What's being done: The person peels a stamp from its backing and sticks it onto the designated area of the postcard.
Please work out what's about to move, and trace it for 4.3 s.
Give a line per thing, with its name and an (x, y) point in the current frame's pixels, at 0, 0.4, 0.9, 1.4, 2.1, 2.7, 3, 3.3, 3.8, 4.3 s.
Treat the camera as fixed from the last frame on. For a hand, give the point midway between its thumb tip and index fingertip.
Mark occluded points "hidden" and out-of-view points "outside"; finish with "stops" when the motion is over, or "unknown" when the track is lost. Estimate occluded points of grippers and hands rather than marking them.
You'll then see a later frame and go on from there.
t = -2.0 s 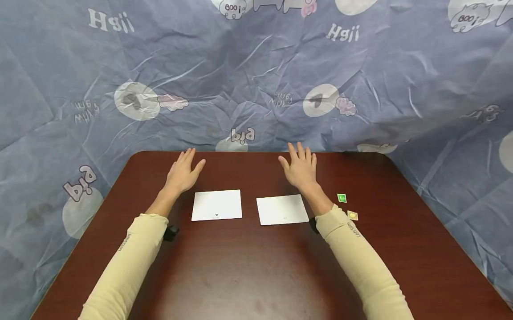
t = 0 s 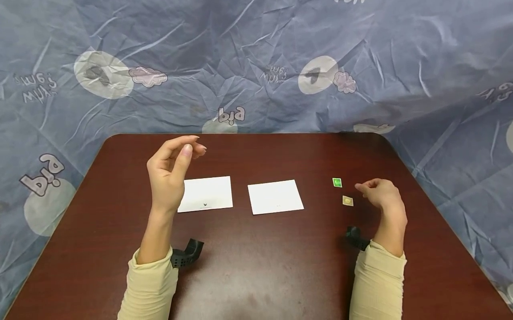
yellow postage stamp: (348, 201) (348, 201) (346, 201) (348, 190) (362, 161) (311, 174) (278, 185) (267, 182) (255, 166) (245, 171)
left hand: (199, 142) (198, 142) (198, 142) (210, 147) (233, 159) (263, 173) (278, 186) (270, 183) (258, 171) (255, 176)
right hand: (365, 187) (362, 204) (355, 205) (357, 192) (370, 164) (322, 174) (289, 185) (277, 180) (259, 171) (255, 176)

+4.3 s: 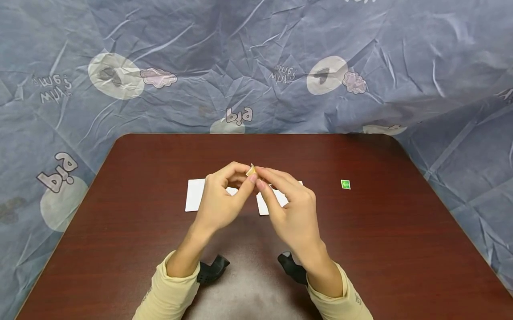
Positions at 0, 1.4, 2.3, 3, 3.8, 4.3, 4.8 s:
yellow postage stamp: (252, 172) (255, 173) (253, 175) (258, 176) (258, 172) (262, 171) (265, 172)

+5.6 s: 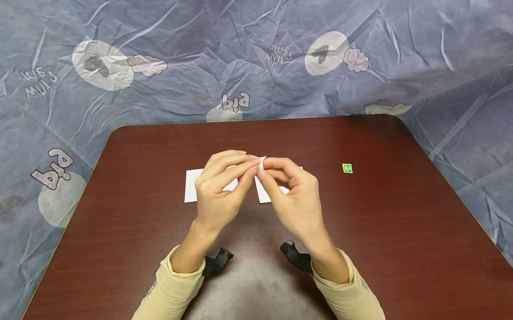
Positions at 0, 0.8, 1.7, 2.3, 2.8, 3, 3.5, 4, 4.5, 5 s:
white stamp backing paper: hidden hidden (254, 161) (252, 161) (251, 161) (250, 162) (244, 162) (241, 160) (239, 158) (237, 155)
left hand: (263, 165) (262, 164) (262, 163) (255, 162) (253, 162) (252, 161) (247, 158) (242, 157) (240, 156) (235, 151)

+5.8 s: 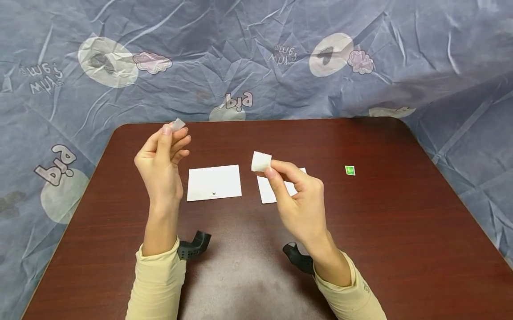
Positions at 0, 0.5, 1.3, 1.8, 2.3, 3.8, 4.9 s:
yellow postage stamp: (261, 162) (261, 162) (263, 163) (262, 162) (263, 162) (256, 168) (261, 181)
white stamp backing paper: (176, 125) (152, 127) (152, 160) (147, 173) (144, 173) stops
left hand: (178, 124) (153, 125) (154, 159) (149, 170) (144, 172) (218, 147) (269, 171)
right hand: (269, 169) (270, 169) (272, 170) (270, 169) (272, 169) (265, 175) (269, 182)

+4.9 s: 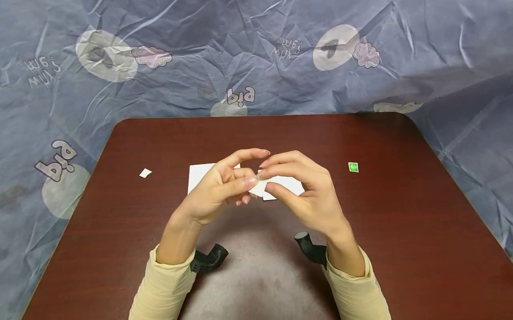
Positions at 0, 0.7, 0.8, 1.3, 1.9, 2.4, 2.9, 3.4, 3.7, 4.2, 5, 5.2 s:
yellow postage stamp: (261, 180) (277, 158) (278, 156) (273, 153) (269, 154) (263, 155) (260, 155) (257, 159) (253, 161) (247, 166) (237, 167) (237, 167)
left hand: (270, 169) (258, 156) (253, 160) (236, 177) stops
right hand: (269, 181) (285, 153) (287, 152) (282, 148) (277, 150) (271, 152) (270, 154) (266, 155) (260, 158) (254, 163) (244, 164) (244, 165)

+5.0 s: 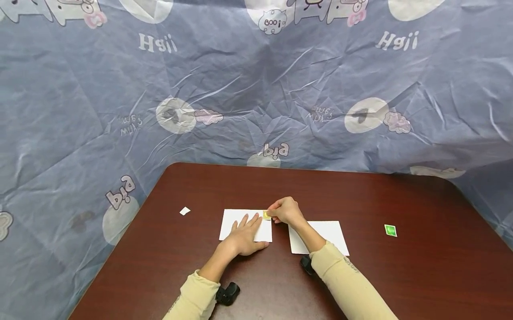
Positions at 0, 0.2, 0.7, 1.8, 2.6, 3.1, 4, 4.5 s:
right hand: (274, 214) (273, 214) (272, 214) (272, 215) (271, 215) (272, 214) (275, 201) (274, 201)

